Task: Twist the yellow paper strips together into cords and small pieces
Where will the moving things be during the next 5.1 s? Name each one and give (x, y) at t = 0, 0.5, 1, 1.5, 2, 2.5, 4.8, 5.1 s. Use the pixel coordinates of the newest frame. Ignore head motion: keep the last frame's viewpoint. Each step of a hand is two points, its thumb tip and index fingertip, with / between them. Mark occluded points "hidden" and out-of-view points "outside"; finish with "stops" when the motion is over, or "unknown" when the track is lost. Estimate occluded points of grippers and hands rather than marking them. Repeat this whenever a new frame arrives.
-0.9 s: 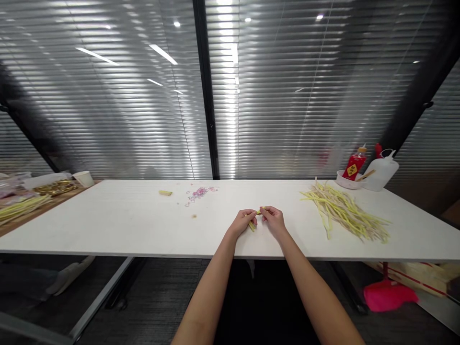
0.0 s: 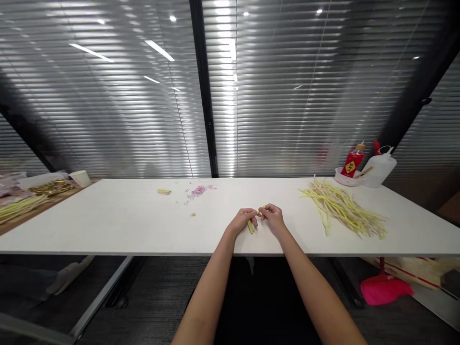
small bundle of folded yellow strips: (258, 214) (259, 213) (258, 212) (261, 216) (249, 224) (247, 221) (163, 192) (176, 179)
left hand: (257, 212)/(260, 219) (259, 213)/(260, 219) (260, 216)/(262, 217) (251, 213)/(249, 199) (244, 213)/(245, 198) (243, 211)/(244, 202) (158, 193)/(162, 190) (197, 174)/(197, 169)
right hand: (260, 209)/(264, 212) (262, 207)/(264, 212) (262, 206)/(262, 209) (263, 206)/(262, 208) (253, 214)/(252, 208) (252, 223)/(252, 223) unknown

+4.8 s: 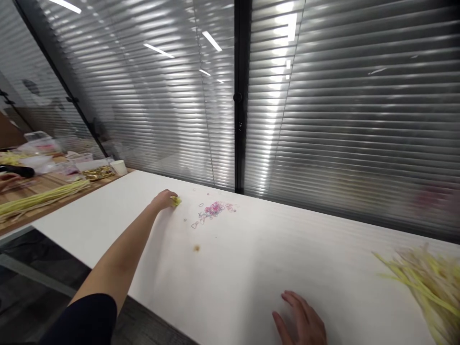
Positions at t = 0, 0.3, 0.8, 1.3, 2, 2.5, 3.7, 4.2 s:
yellow paper strip: hidden hidden hidden (432, 344) (287, 247) (278, 245) (292, 230) (296, 220)
pale pink paper strip: hidden hidden hidden hidden hidden (288, 250) (282, 235) (282, 235)
left hand: (171, 200)/(177, 196) (214, 189)/(216, 181) (295, 250)/(301, 247) (291, 256)/(300, 253) (283, 233)/(285, 233) (265, 220)/(261, 219) (257, 217)/(255, 214) (266, 222)/(262, 221)

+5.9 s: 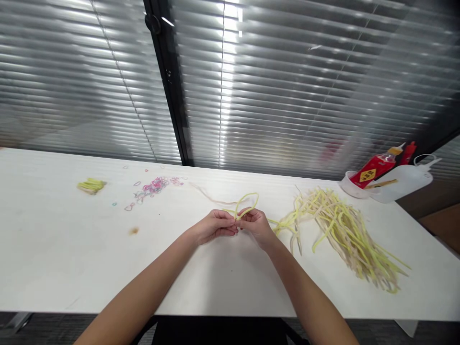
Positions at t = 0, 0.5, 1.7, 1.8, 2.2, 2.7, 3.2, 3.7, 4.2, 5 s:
yellow paper strip: (249, 196) (254, 211) (243, 215) (243, 214) (243, 216) (242, 218) (240, 217) (239, 218) (241, 217) (234, 218)
left hand: (235, 221)/(235, 223) (233, 225)/(233, 226) (240, 224)/(243, 231) (240, 224)/(241, 232) (239, 224)/(239, 230) (236, 225)/(236, 231) (235, 223)/(236, 229) (236, 223)/(237, 229) (235, 225)/(236, 228) (234, 228)/(232, 221)
right hand: (236, 223)/(240, 216) (242, 222)/(239, 210) (241, 214)/(238, 223) (240, 215)/(237, 223) (250, 205)/(244, 207) (255, 203)/(248, 205) (241, 219)/(237, 214) (242, 217)/(240, 219) (243, 219)/(241, 221) (240, 226)/(240, 227)

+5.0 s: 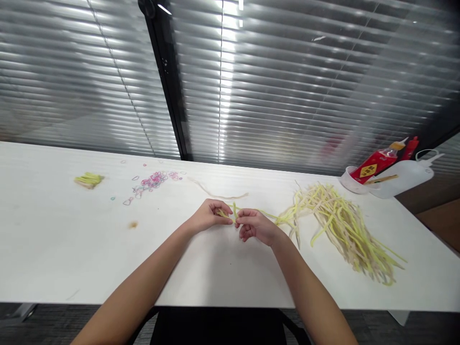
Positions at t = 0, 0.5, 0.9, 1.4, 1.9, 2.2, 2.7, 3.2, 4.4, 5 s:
yellow paper strip: (233, 213) (232, 213) (231, 213) (230, 209) (229, 210) (229, 212) (227, 210) (226, 211) (217, 207) (212, 202)
left hand: (232, 222)/(231, 216) (228, 211)/(227, 203) (229, 213)/(230, 204) (226, 205)/(225, 203) (224, 205)/(225, 204) (224, 205)/(224, 204) (224, 205)/(223, 203) (226, 211)/(228, 206) (216, 197)/(216, 196) (208, 198)/(212, 194)
right hand: (238, 221)/(239, 221) (238, 218)/(243, 220) (236, 218)/(243, 220) (236, 216)/(238, 214) (233, 218)/(233, 219) (232, 217)/(230, 222) (232, 217)/(232, 224) (231, 217)/(230, 228) (235, 214)/(234, 205) (234, 216)/(233, 208)

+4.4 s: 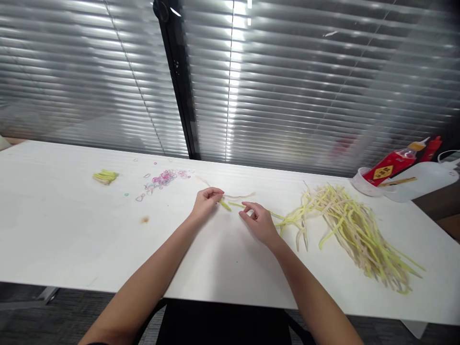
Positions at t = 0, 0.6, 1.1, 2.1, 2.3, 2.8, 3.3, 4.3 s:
pale pink paper strip: (228, 196) (228, 196) (226, 194) (248, 197) (254, 200) (243, 211) (236, 201) (233, 203)
left hand: (224, 195)/(223, 194) (215, 196)/(219, 193) (215, 198)/(221, 189) (232, 200)/(232, 185) (234, 201)/(236, 192) (228, 194)/(221, 191) (233, 200)/(234, 195) (234, 200)/(233, 198)
right hand: (242, 212)/(241, 204) (241, 215)/(240, 206) (241, 216)/(239, 208) (252, 202)/(247, 200) (256, 202)/(251, 200) (245, 209)/(245, 214) (239, 214)/(241, 217) (239, 218)/(241, 218)

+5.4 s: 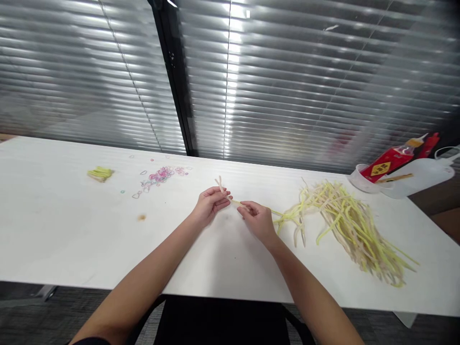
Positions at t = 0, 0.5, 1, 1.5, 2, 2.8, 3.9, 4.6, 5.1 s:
pale pink paper strip: (229, 196) (230, 200) (230, 200) (230, 198) (234, 205) (238, 212) (233, 208) (235, 212) (235, 212)
left hand: (228, 194)/(226, 191) (222, 188)/(222, 185) (221, 188)/(220, 184) (219, 186)/(221, 181) (232, 198)/(235, 193) (233, 200)/(233, 196) (233, 204)/(231, 202) (236, 213)/(233, 210) (237, 211)/(237, 207)
right hand: (240, 209)/(239, 205) (240, 209)/(237, 212) (242, 207)/(238, 211) (240, 207)/(236, 206) (238, 212)/(235, 215) (240, 207)/(237, 208) (236, 219)/(238, 219) (235, 219)/(239, 222) (236, 221)/(241, 225)

